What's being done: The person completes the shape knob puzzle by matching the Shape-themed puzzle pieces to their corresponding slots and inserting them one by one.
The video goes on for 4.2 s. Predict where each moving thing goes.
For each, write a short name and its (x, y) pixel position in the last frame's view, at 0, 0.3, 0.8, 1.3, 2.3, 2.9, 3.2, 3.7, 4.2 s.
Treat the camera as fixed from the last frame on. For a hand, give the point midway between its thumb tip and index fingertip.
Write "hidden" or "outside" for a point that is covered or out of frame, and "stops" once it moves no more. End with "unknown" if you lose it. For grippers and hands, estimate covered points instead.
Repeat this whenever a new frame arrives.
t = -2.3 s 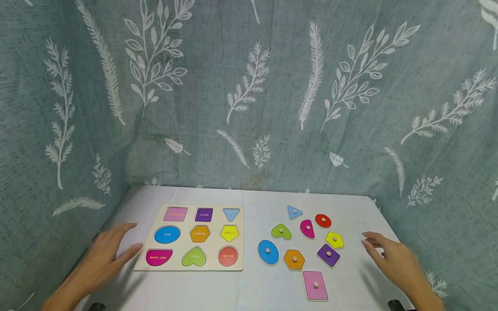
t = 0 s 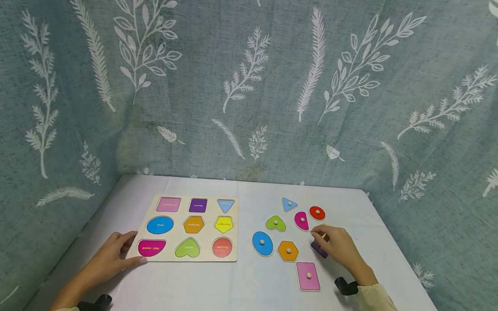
red circle knob puzzle piece: (317, 213) (317, 213) (317, 213) (317, 213) (317, 214) (318, 211) (318, 210) (314, 209) (304, 209)
right hand: (305, 233) (310, 223) (313, 213) (314, 210) (311, 213) (311, 211) (313, 210) (308, 210) (298, 210)

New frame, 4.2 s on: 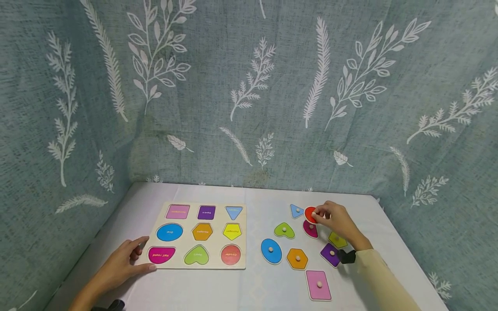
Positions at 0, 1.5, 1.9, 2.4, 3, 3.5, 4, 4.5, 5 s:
red circle knob puzzle piece: (313, 215) (286, 225) (278, 227) (267, 232) (255, 235) (244, 241) (233, 250) (230, 254) (230, 254)
right hand: (307, 216) (279, 225) (271, 228) (261, 232) (249, 235) (239, 241) (229, 248) (225, 253) (225, 254)

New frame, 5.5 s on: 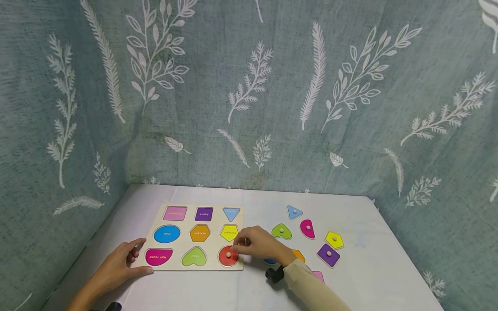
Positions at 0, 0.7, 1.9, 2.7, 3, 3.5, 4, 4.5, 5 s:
green heart knob puzzle piece: (281, 232) (281, 232) (281, 231) (281, 231) (281, 230) (278, 230) (272, 230) (265, 230) (255, 232)
right hand: (227, 248) (259, 231) (275, 231) (274, 231) (275, 230) (273, 230) (267, 231) (260, 230) (250, 233)

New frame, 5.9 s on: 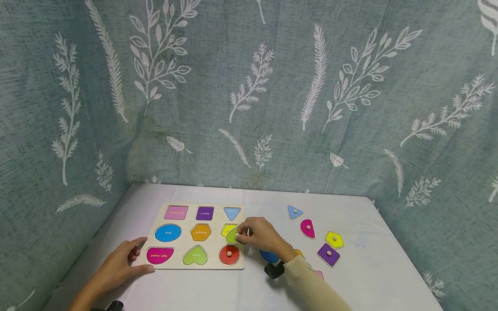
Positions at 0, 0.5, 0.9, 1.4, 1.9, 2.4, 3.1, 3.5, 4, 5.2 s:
green heart knob puzzle piece: (234, 236) (223, 240) (215, 244) (206, 247) (196, 250) (193, 255) stops
right hand: (231, 238) (220, 241) (212, 244) (203, 246) (194, 249) (191, 253) (189, 255) (190, 256) (194, 252) (266, 243)

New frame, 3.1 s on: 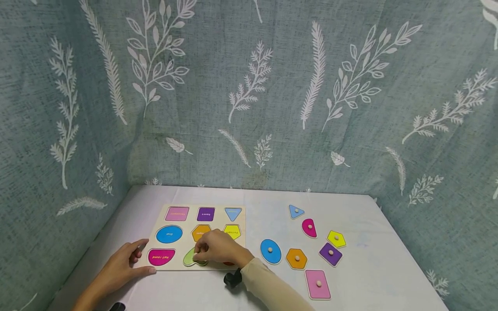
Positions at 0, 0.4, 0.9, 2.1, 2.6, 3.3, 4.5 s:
right hand: (190, 257) (191, 257) (195, 253) (267, 243) (301, 240) (301, 231) (303, 228)

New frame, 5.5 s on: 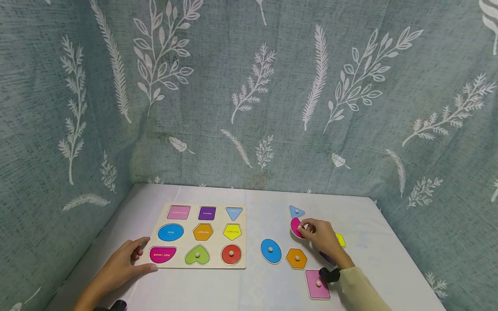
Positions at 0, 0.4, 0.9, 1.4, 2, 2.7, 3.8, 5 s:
magenta half-round knob puzzle piece: (298, 228) (291, 228) (284, 228) (274, 229) (265, 229) (252, 231) (230, 234) (199, 243)
right hand: (292, 228) (286, 228) (279, 229) (269, 231) (260, 230) (248, 232) (226, 235) (197, 243)

